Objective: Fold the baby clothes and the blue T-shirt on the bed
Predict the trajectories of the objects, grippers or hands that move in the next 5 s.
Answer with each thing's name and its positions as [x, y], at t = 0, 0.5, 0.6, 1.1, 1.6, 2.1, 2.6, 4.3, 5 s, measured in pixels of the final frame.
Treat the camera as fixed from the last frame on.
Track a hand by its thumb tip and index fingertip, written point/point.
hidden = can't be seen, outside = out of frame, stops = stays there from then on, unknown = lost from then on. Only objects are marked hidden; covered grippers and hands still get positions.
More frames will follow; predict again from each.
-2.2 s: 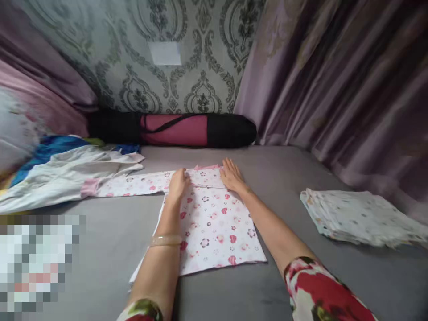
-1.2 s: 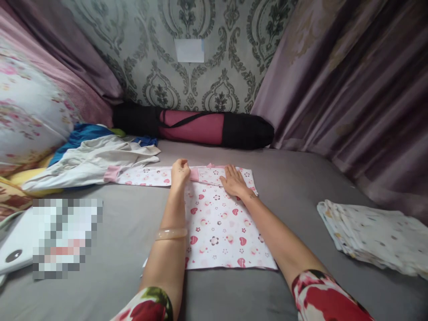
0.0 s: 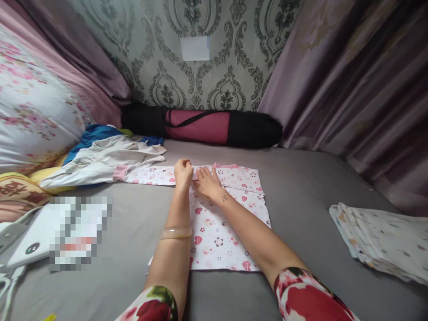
left hand: [188, 163]/[190, 160] [190, 164]/[192, 160] [192, 164]/[195, 161] [197, 167]/[199, 163] [203, 171]/[206, 167] [208, 176]/[208, 172] [213, 176]/[206, 169] [122, 143]/[120, 141] [170, 126]/[164, 131]
right hand: [192, 181]/[197, 170] [195, 176]/[197, 166] [201, 175]/[205, 166] [207, 174]/[211, 166] [217, 173]/[224, 165] [235, 175]/[243, 168] [247, 179]/[254, 171] [184, 180]/[191, 173] [191, 171]/[195, 161]

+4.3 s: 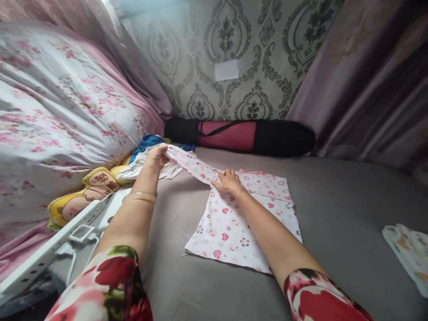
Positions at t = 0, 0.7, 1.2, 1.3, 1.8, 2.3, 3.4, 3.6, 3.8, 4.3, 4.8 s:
white baby shirt with pink print: [239, 214] [242, 214] [248, 217] [248, 217] [247, 217] [248, 217] [245, 217] stops
left hand: [169, 148]/[167, 147] [207, 135]/[202, 139] [246, 160]/[247, 159] [232, 165]/[234, 161] [222, 182]/[222, 170] [223, 184]/[224, 171] [237, 181]/[232, 174] [237, 182]/[231, 175] [233, 180]/[226, 173] [225, 177]/[224, 175] [215, 181]/[214, 173]
right hand: [213, 182]/[218, 176] [219, 175]/[223, 166] [278, 172]/[255, 172] [278, 173]/[257, 173] [270, 181]/[271, 174] [281, 183]/[281, 173] [251, 186]/[252, 177] [251, 187]/[254, 178] [257, 186]/[264, 177] [267, 184]/[271, 179] [266, 184]/[270, 177]

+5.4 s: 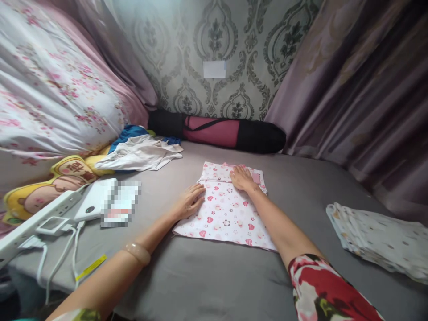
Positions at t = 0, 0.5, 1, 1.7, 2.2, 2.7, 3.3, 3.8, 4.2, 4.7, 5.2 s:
white baby shirt with pink print: [229, 202] [228, 202] [227, 204] [226, 204] [232, 206] [232, 207] [232, 204] [233, 189] [230, 183] [230, 179] [230, 178]
left hand: [203, 199]/[207, 190] [199, 197]/[205, 192] [201, 199]/[204, 193] [203, 205]/[206, 199] [193, 238]/[195, 229] [180, 233]/[193, 234] [186, 220]/[189, 218] [197, 174]/[197, 178] [199, 166]/[201, 168] [203, 162]/[202, 163] [204, 161]/[202, 163]
right hand: [230, 173]/[232, 166] [207, 170]/[209, 162] [199, 171]/[201, 164] [256, 232]/[250, 213] [278, 256]/[266, 248] [282, 256]/[266, 250] [282, 244]/[270, 241] [276, 194]/[271, 194] [268, 179]/[267, 179] [262, 172]/[263, 173] [262, 172]/[263, 175]

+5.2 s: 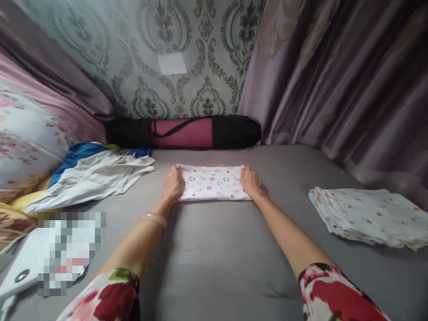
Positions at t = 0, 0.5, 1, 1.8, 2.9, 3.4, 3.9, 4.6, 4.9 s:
left hand: [179, 170]/[178, 172] [180, 172]/[174, 174] [205, 182]/[206, 179] [204, 181]/[197, 173] [191, 189]/[186, 180] [182, 196]/[183, 185] stops
right hand: [243, 170]/[245, 172] [244, 170]/[245, 173] [209, 181]/[206, 173] [210, 181]/[214, 172] [239, 171]/[239, 167] [229, 180]/[232, 170] [219, 180]/[220, 169] [204, 181]/[207, 171] [202, 182]/[204, 172]

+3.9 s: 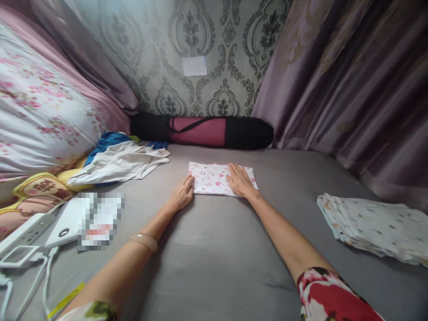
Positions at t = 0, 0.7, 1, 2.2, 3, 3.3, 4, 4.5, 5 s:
left hand: [192, 187]/[195, 178] [191, 187]/[195, 178] [191, 187]/[195, 178] [187, 183]/[191, 174] [183, 177]/[184, 173] [189, 181]/[191, 174] [197, 188]/[198, 179] stops
right hand: [229, 176]/[230, 167] [214, 176]/[217, 167] [212, 177]/[214, 168] [190, 172]/[192, 165] [184, 179]/[186, 171] [195, 174]/[195, 166] [216, 175]/[220, 167] [224, 176]/[229, 167] [231, 177]/[236, 170]

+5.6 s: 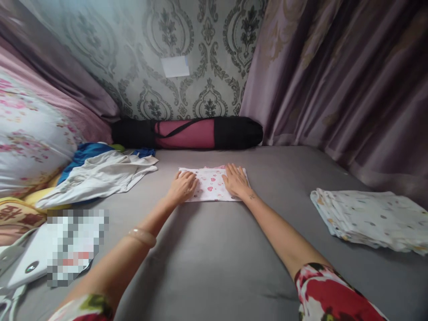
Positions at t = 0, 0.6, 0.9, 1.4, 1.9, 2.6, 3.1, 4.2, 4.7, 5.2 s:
white baby shirt with pink print: [213, 184] [213, 184] [213, 184] [214, 184] [214, 185] [218, 182] [219, 230] [218, 226] [216, 216] [217, 217]
left hand: [198, 182]/[199, 178] [204, 177]/[204, 169] [199, 177]/[198, 171] [196, 174]/[197, 171] [196, 176]/[197, 173] [188, 167]/[189, 164] [181, 228]/[195, 219] [203, 211]/[208, 199] [216, 201]/[216, 190] [212, 201]/[208, 190]
right hand: [224, 176]/[227, 168] [223, 175]/[225, 168] [228, 175]/[231, 168] [232, 171]/[231, 170] [236, 173]/[236, 172] [254, 169]/[250, 166] [259, 221]/[251, 218] [233, 211]/[225, 198] [219, 202]/[216, 190] [223, 199]/[222, 188]

